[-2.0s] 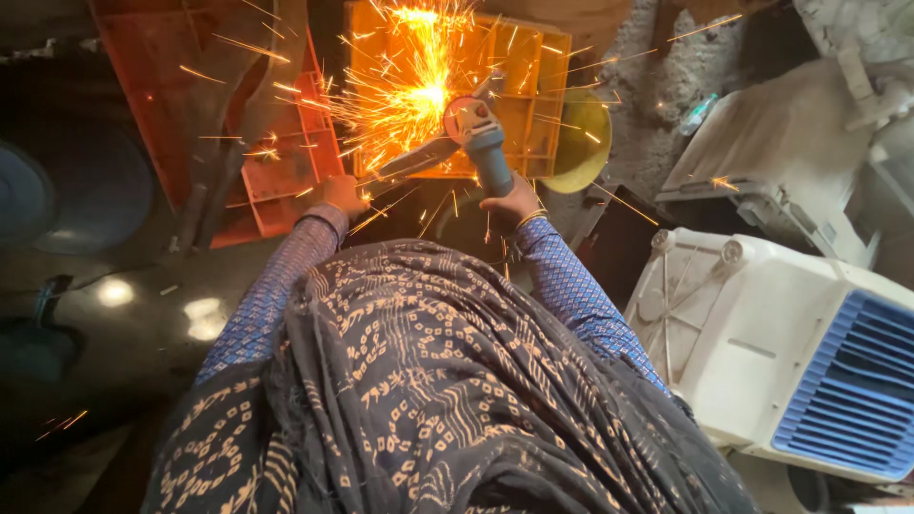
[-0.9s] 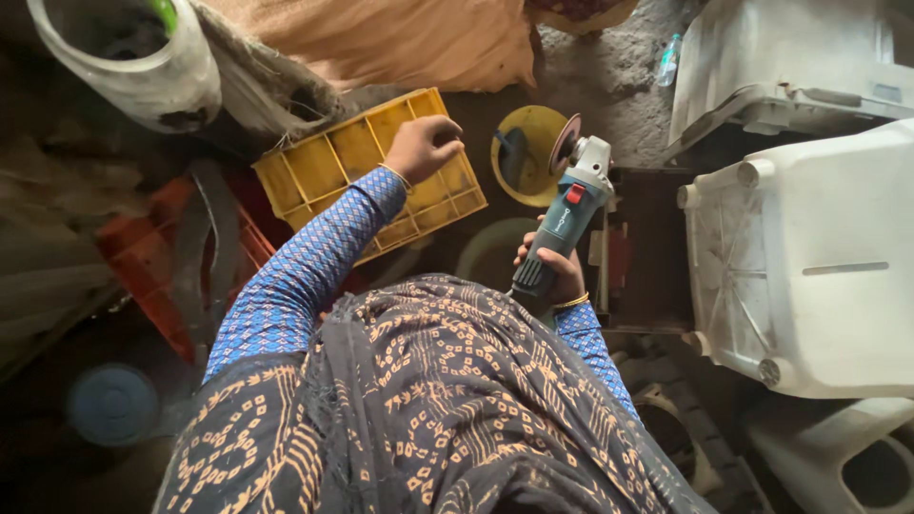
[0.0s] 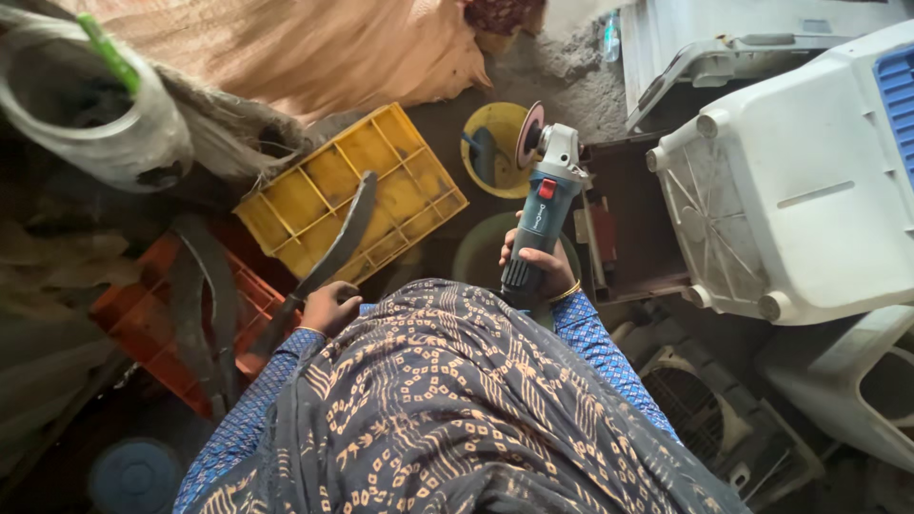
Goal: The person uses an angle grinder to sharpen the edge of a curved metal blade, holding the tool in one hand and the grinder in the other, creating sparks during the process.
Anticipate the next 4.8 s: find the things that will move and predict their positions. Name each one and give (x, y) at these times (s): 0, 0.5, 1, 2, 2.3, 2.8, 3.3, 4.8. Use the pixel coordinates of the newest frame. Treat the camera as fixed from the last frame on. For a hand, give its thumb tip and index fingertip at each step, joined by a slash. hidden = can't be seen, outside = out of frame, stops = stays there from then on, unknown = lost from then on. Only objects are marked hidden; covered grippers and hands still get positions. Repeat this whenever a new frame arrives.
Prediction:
angle grinder: (543, 204) (546, 204) (548, 203) (548, 210) (549, 209) (543, 208) (534, 211) (471, 186)
thin bent metal rod: hidden hidden hidden hidden hidden (400, 76) (374, 88) (385, 156)
left hand: (362, 296)/(356, 287) (355, 301)/(348, 293) (358, 299)/(352, 291) (357, 295)/(351, 287) (361, 285)/(353, 275) (363, 143)/(358, 134) (384, 111)/(390, 105) (361, 200)/(362, 188)
right hand: (525, 253)/(519, 214) (527, 253)/(523, 210) (525, 255)/(522, 210) (525, 263)/(523, 217) (523, 261)/(523, 216) (517, 262)/(519, 213) (508, 264)/(511, 215) (473, 259)/(455, 211)

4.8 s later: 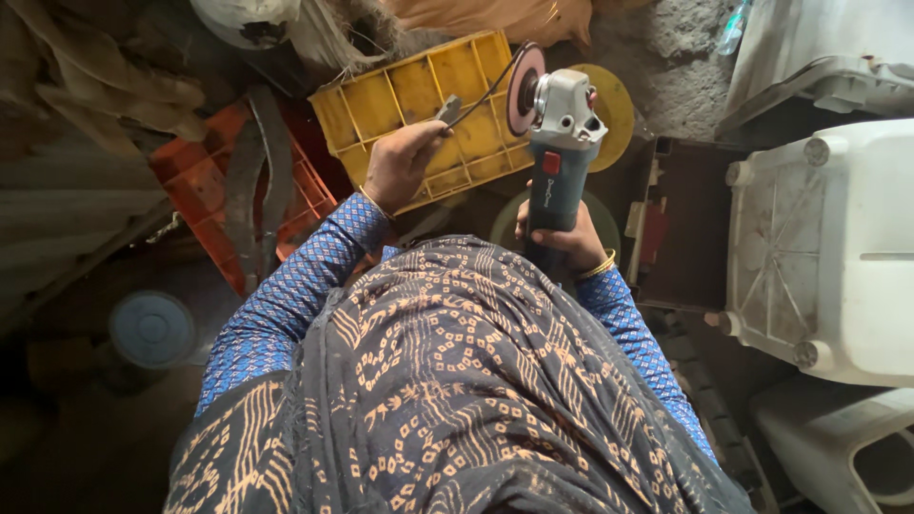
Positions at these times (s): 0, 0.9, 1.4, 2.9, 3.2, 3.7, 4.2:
angle grinder: (558, 160) (556, 151) (573, 127) (559, 121) (559, 123) (571, 122) (554, 132)
thin bent metal rod: (481, 100) (470, 116) (473, 118) (469, 119) stops
left hand: (439, 140)/(444, 128) (443, 145)/(448, 138) (427, 157)/(432, 152) (437, 160)/(444, 170) (434, 163)/(440, 171) (426, 163)/(433, 170) (426, 159)/(431, 155)
right hand: (536, 239)/(531, 182) (520, 223)/(527, 196) (538, 195)/(557, 162) (532, 189)/(544, 164) (534, 188)/(540, 168) (543, 186)/(545, 167) (530, 199)/(536, 174)

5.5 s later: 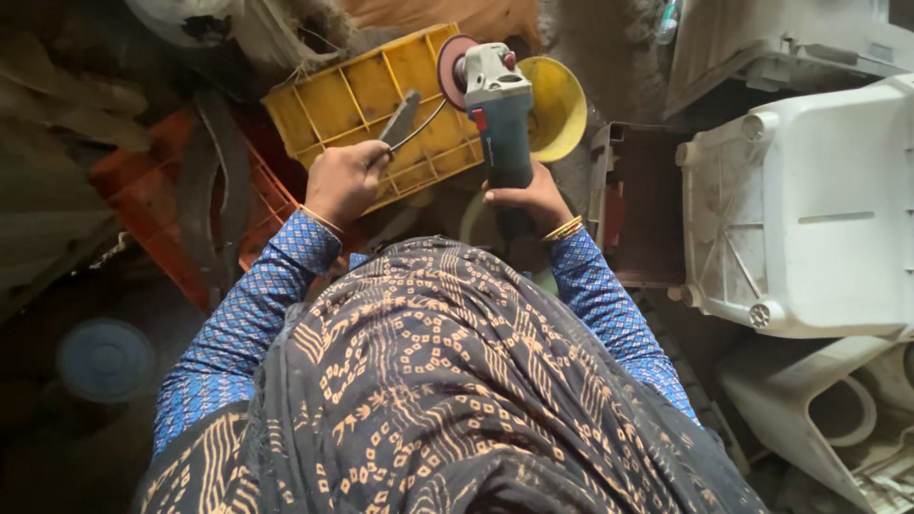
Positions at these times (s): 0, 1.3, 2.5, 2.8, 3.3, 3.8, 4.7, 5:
thin bent metal rod: (418, 130) (417, 125) (417, 133) (418, 128) (422, 126) (413, 108) (417, 131) (418, 133)
right hand: (489, 193)/(493, 169) (491, 187)/(495, 167) (488, 195)/(493, 170) (489, 192)/(494, 161) (493, 184)/(495, 169) (493, 171)/(499, 156) (490, 189)/(494, 174) (491, 186)/(493, 174)

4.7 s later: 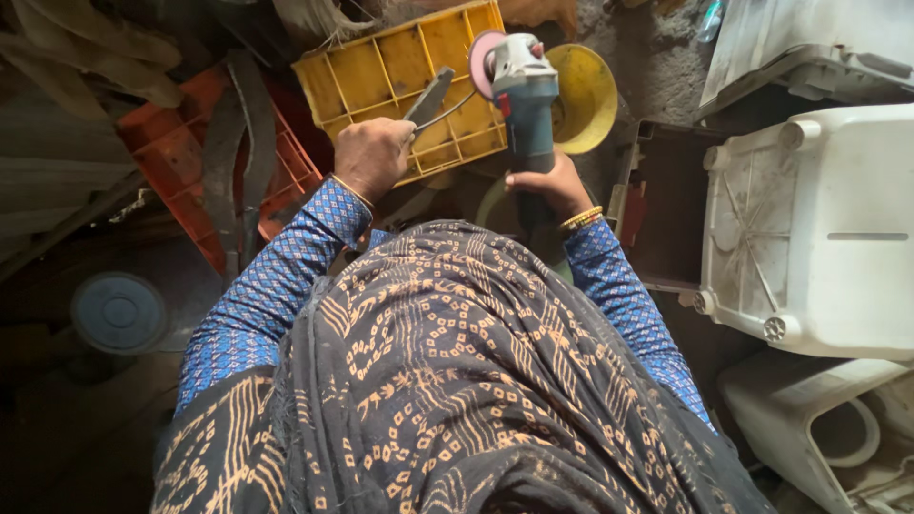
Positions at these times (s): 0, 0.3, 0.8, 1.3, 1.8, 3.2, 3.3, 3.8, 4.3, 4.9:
angle grinder: (527, 117) (530, 116) (537, 118) (530, 108) (537, 96) (580, 130) (570, 128) (550, 129) (543, 125) (541, 124)
thin bent metal rod: (444, 114) (446, 116) (443, 110) (442, 102) (447, 97) (459, 114) (463, 118) (451, 110) stops
left hand: (410, 137)/(411, 137) (412, 139)/(413, 136) (408, 136)/(407, 134) (412, 138)/(420, 146) (416, 140)/(423, 149) (412, 161)/(420, 166) (415, 165)/(423, 170) (408, 157)/(417, 155) (408, 150)/(416, 152) (408, 147)/(416, 151)
right hand: (512, 180)/(517, 166) (514, 177)/(516, 166) (519, 177)/(520, 160) (511, 174)/(518, 150) (515, 164)/(524, 145) (534, 199)/(539, 171) (529, 199)/(540, 169) (510, 200)/(533, 162) (505, 200)/(527, 165) (503, 200)/(525, 167)

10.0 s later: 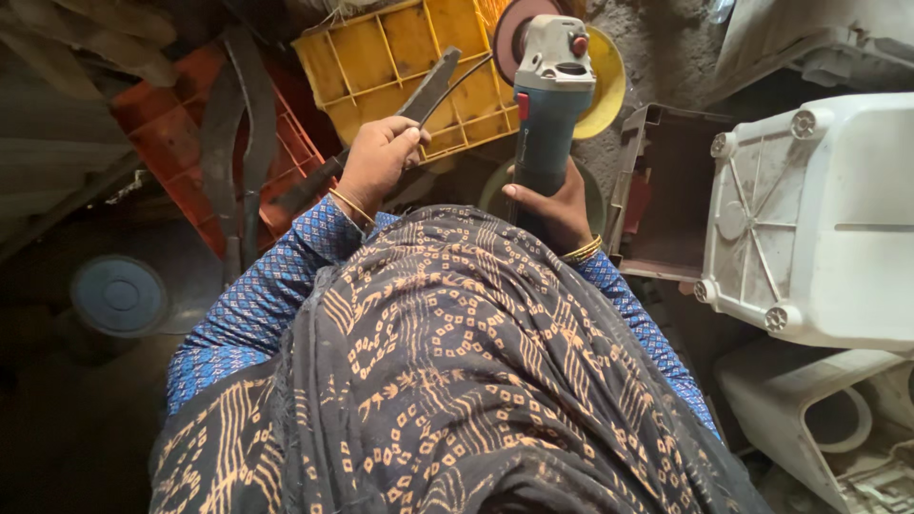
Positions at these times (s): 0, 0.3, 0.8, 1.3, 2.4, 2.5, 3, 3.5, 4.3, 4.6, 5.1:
angle grinder: (546, 116) (537, 117) (544, 114) (572, 111) (537, 119) (541, 117) (547, 115) (564, 114) (553, 113) (544, 115) (544, 116)
thin bent metal rod: (450, 89) (448, 92) (449, 85) (454, 93) (447, 105) (449, 101) (454, 96) (466, 106) (457, 100) stops
left hand: (418, 132)/(428, 142) (420, 133)/(429, 142) (418, 131)/(426, 139) (415, 139)/(425, 149) (413, 139)/(418, 149) (414, 139)/(419, 151) (413, 138)/(418, 148) (421, 151)/(427, 165) (413, 140)/(416, 143) stops
right hand: (508, 192)/(527, 162) (503, 194)/(523, 156) (506, 188)/(525, 157) (524, 181)/(537, 159) (503, 197)/(523, 158) (503, 193)/(525, 159) (507, 189)/(529, 158) (521, 188)/(533, 164) (511, 188)/(532, 160) stops

